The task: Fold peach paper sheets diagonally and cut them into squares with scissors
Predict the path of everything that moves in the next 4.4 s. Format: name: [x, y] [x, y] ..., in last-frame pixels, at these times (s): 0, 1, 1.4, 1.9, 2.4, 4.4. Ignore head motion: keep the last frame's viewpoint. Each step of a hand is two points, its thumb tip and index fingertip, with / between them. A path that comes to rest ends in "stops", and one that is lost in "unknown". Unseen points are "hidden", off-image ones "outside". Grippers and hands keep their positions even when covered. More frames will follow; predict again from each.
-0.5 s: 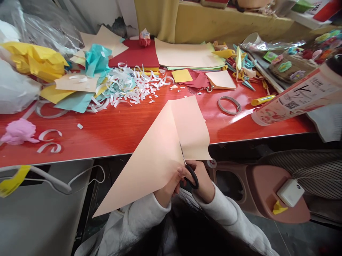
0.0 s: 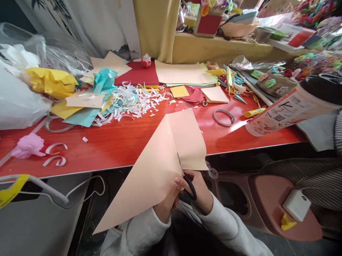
folded peach paper sheet: [159, 167] [154, 170] [154, 170] [155, 171] [157, 172] [159, 175]
black-handled scissors: [185, 179] [185, 178] [185, 177] [185, 176] [187, 175] [188, 172]
left hand: [181, 181]/[181, 196] [182, 185]/[178, 204] [181, 186]/[180, 200] [184, 188]/[183, 202] [185, 190]/[183, 205] [185, 196]/[182, 219]
right hand: [171, 182]/[177, 184] [170, 181]/[174, 181] [169, 180]/[174, 183] [171, 177]/[174, 180] [171, 179]/[174, 180] [172, 172]/[172, 174]

